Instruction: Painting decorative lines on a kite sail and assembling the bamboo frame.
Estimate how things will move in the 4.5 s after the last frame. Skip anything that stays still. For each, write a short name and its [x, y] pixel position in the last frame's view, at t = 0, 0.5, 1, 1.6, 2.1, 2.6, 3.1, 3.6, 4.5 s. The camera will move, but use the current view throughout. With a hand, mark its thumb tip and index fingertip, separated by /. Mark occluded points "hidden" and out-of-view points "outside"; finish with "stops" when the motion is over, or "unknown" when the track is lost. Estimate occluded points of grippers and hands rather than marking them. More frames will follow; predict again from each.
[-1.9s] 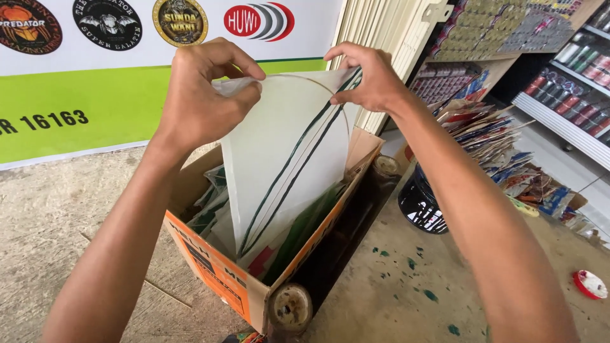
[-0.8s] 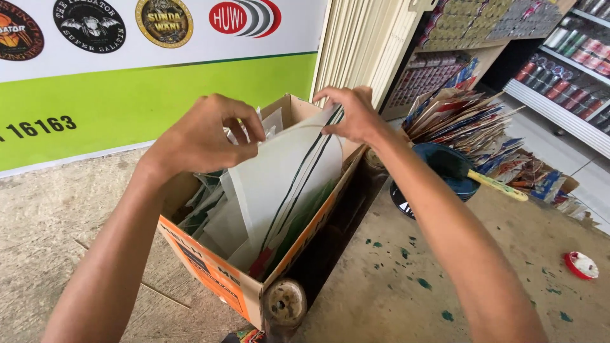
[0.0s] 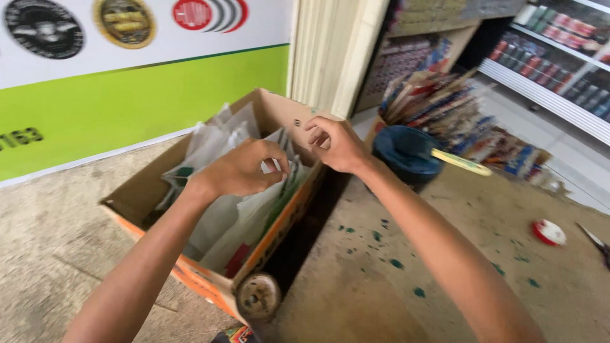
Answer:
left hand: [283, 174]/[289, 177] [395, 215]/[393, 216] [577, 279]/[558, 282] outside outside outside outside outside outside
right hand: [310, 148]/[302, 131] [490, 186]/[501, 165] outside outside outside outside outside outside outside

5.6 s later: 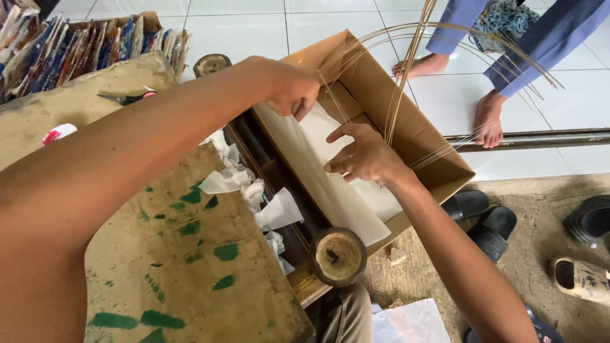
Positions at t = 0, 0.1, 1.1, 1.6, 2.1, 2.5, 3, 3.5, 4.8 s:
white translucent paper sheet: [324, 171] [321, 172] [312, 178] [310, 173] [317, 168] [309, 168] [305, 159] [296, 156] [138, 288]
left hand: [282, 102]/[293, 121] [276, 106]/[288, 122] [268, 139]/[274, 137] [273, 136]/[278, 127] [262, 106]/[269, 107] [240, 76]/[253, 89] [242, 68]/[247, 70] [229, 29]/[237, 30] outside
right hand: [323, 169]/[328, 148] [319, 173]/[326, 152] [287, 181]/[294, 158] [292, 169]/[291, 145] [311, 180]/[306, 150] [309, 187]/[305, 158] [304, 168]/[308, 151] [302, 152]/[308, 119] outside

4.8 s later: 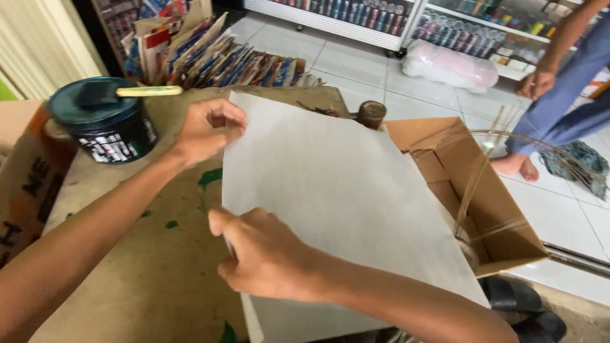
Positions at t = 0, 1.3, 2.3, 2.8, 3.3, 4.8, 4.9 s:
white translucent paper sheet: [334, 214] [235, 237] [259, 214] [251, 212] [248, 220] [243, 211] [243, 211]
left hand: [245, 129]/[245, 122] [146, 173]/[153, 163] [269, 123]/[261, 104] [260, 125]/[257, 119] [248, 201]/[225, 163] [246, 194]/[226, 153] [245, 193]/[225, 152]
right hand: [233, 261]/[222, 238] [240, 182]/[245, 154] [279, 123]/[294, 92] [287, 129]/[292, 105] [261, 189]/[268, 161] [252, 177]/[259, 149] [252, 176]/[260, 148]

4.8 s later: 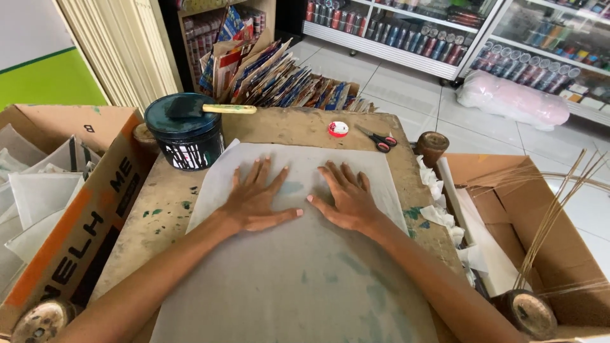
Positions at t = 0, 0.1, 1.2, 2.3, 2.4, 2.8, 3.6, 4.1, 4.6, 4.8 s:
left hand: [305, 214]/[287, 170] [304, 212]/[287, 169] [305, 182]/[304, 159] [299, 187]/[290, 162] [297, 188]/[292, 160] [298, 187]/[290, 160] [298, 188]/[294, 161] [290, 206]/[277, 174] [263, 203]/[244, 173] [263, 205]/[244, 173]
right hand: [310, 196]/[318, 170] [310, 196]/[319, 168] [323, 166]/[321, 139] [309, 175]/[302, 143] [296, 177]/[294, 144] [325, 171]/[323, 150] [319, 185]/[313, 159] [319, 183]/[314, 161] [350, 187]/[350, 164] [380, 190]/[380, 163]

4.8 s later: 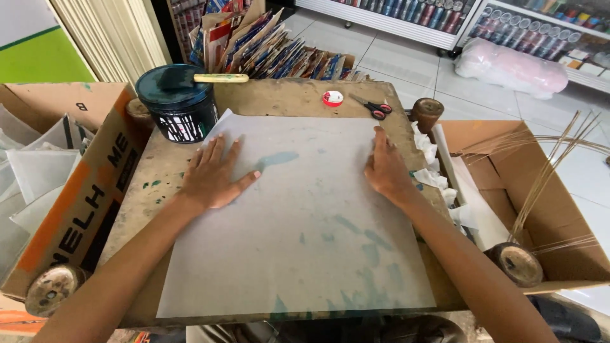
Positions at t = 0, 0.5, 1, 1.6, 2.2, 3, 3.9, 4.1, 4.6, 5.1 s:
left hand: [259, 173]/[240, 144] [258, 174]/[245, 143] [292, 205]/[278, 172] [304, 220]/[287, 173] [292, 279]/[290, 220] [269, 288]/[267, 218] [277, 266]/[260, 213] [257, 257]/[237, 213] [295, 228]/[277, 191] [267, 226]/[243, 187]
right hand: [374, 157]/[374, 131] [296, 204]/[289, 174] [305, 204]/[292, 172] [346, 207]/[342, 175] [338, 215]/[334, 183] [344, 222]/[341, 190] [340, 251]/[349, 212] [353, 248]/[361, 211] [314, 224]/[314, 187] [304, 229]/[313, 192]

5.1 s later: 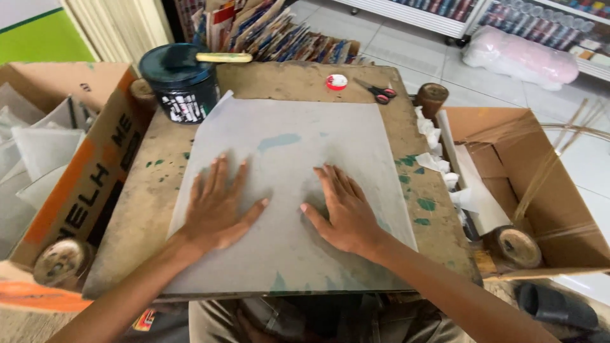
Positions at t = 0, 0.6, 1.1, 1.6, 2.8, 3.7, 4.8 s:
bunch of bamboo kite frames: [555, 154] [555, 154] [555, 154] [563, 153] [578, 145] [567, 146] [579, 145]
left hand: [268, 203]/[245, 166] [271, 198]/[261, 160] [433, 128]/[430, 135] [507, 154]/[519, 146] [569, 157]/[569, 152] [538, 164]/[541, 160] [546, 161]/[552, 157]
right hand: [304, 207]/[314, 171] [312, 204]/[321, 160] [461, 132]/[462, 123] [524, 177]/[529, 177] [559, 175]/[563, 170] [549, 167]/[547, 167] [570, 172]/[571, 176]

